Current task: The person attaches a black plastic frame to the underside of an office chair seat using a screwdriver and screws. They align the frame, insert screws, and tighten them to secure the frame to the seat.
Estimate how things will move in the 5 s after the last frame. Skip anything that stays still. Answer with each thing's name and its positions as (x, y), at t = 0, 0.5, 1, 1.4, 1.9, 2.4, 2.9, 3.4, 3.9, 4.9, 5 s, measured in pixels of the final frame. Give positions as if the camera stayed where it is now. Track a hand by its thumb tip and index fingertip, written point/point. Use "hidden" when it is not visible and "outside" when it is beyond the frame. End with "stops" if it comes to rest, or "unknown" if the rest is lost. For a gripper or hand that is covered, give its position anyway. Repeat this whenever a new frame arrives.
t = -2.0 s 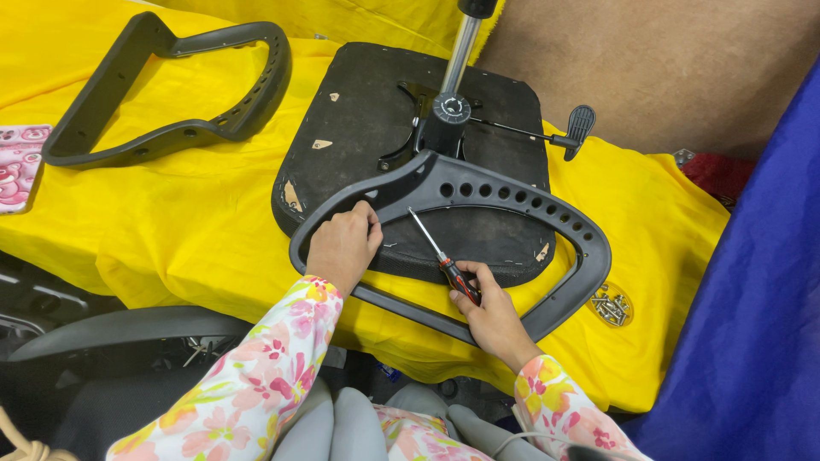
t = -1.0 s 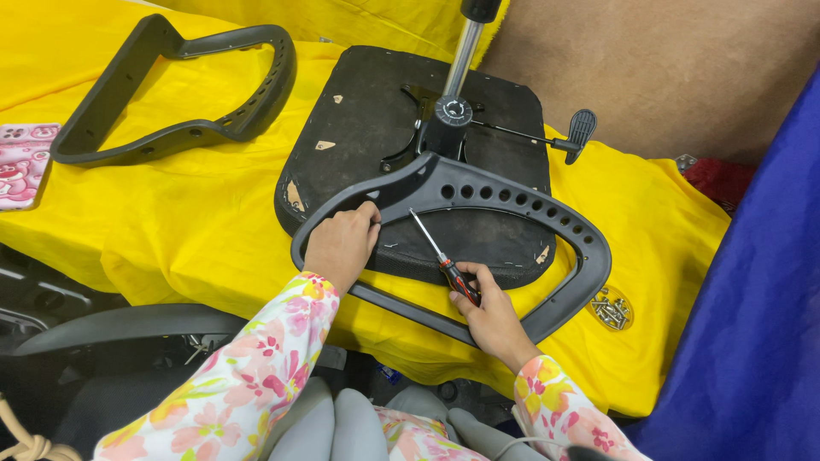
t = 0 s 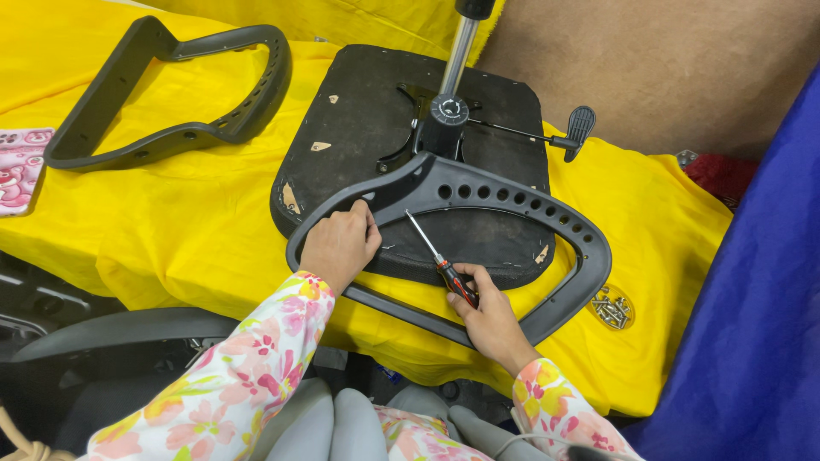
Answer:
screwdriver with red and black handle: (442, 262) (443, 263) (442, 264) (444, 255) (431, 209) (418, 204) (400, 196) (391, 190) stops
left hand: (372, 225)/(362, 223) (374, 228)/(366, 224) (374, 226)/(363, 226) (368, 227)/(357, 205) (370, 232)/(359, 176) stops
right hand: (451, 297)/(456, 270) (452, 296)/(456, 269) (451, 296)/(456, 270) (455, 282)/(461, 256) (430, 218)/(446, 185) (408, 213)/(419, 185) (398, 204)/(401, 182) (386, 199)/(378, 170) (394, 202)/(375, 166) (395, 205)/(376, 169) (382, 205)/(387, 163)

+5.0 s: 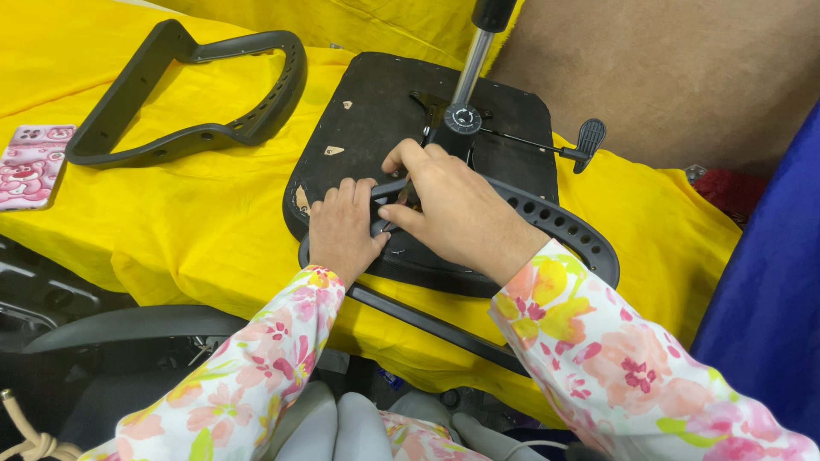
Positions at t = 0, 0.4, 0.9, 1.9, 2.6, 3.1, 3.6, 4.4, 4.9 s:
right hand: (393, 215)/(398, 174) (402, 208)/(391, 174) (405, 208)/(394, 173) (401, 217)/(384, 179) (394, 215)/(381, 179) (395, 213)/(387, 177) (396, 202)/(401, 172) (399, 212)/(384, 179) (396, 223)/(382, 186)

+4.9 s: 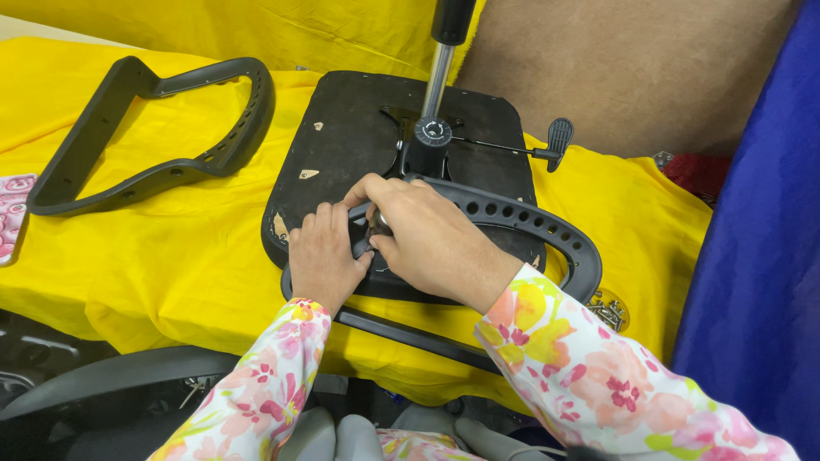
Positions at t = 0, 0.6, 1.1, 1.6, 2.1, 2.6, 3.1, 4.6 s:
right hand: (375, 242)/(358, 207) (378, 231)/(364, 189) (376, 237)/(365, 201) (378, 221)/(380, 191) (381, 216)/(389, 184) (371, 217)/(385, 183) (382, 227)/(377, 188) (374, 208)/(397, 182)

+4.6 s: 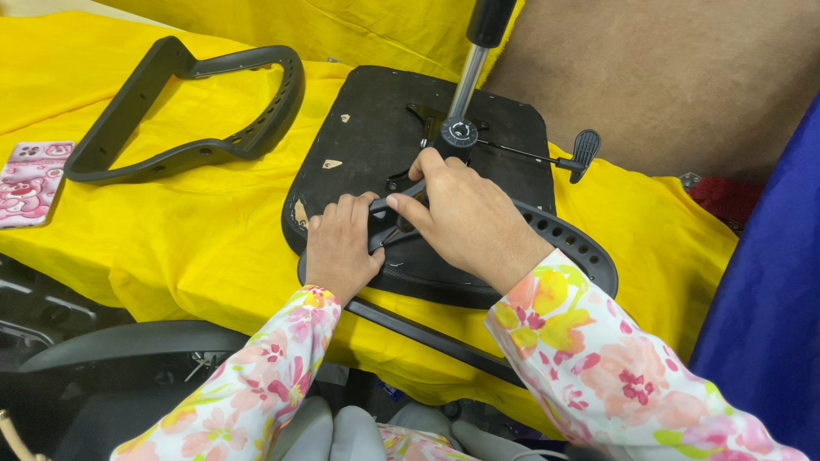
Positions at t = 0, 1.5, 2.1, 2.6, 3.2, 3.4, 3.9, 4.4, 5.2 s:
screwdriver with red and black handle: (402, 224) (406, 218) (405, 221) (404, 222) (409, 223) (407, 221) (412, 224) (444, 267) (449, 268)
left hand: (382, 251)/(372, 196) (381, 251)/(371, 197) (381, 251)/(370, 197) (382, 252)/(372, 198) (383, 252)/(372, 197) (382, 252)/(372, 198) (382, 252)/(371, 197) (380, 251)/(370, 197) (380, 244)/(384, 227)
right hand: (399, 203)/(424, 179) (412, 229)/(402, 202) (408, 231)/(397, 200) (415, 233)/(399, 203) (410, 226)/(406, 188) (407, 230)/(394, 193) (419, 232)/(413, 205) (473, 294)/(457, 262) (452, 296)/(462, 281)

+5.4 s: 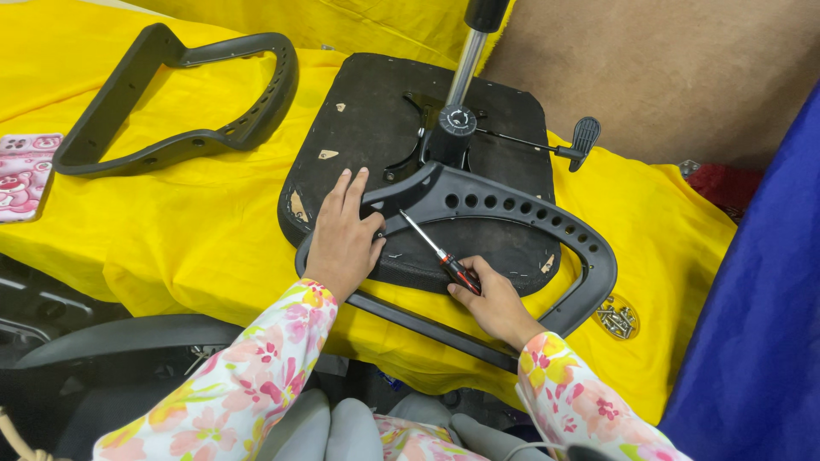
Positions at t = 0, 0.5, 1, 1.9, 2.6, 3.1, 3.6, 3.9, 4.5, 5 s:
screwdriver with red and black handle: (448, 261) (448, 262) (449, 261) (449, 263) (450, 265) (450, 265) (451, 234) (438, 220) (424, 220) (418, 215)
right hand: (450, 288)/(460, 271) (450, 290)/(461, 270) (451, 290)/(460, 270) (453, 291)/(462, 273) (455, 295)/(463, 272) (454, 294)/(463, 271) (462, 260)/(463, 227) (447, 233)/(453, 209) (429, 234)/(432, 206) (423, 227)/(423, 201)

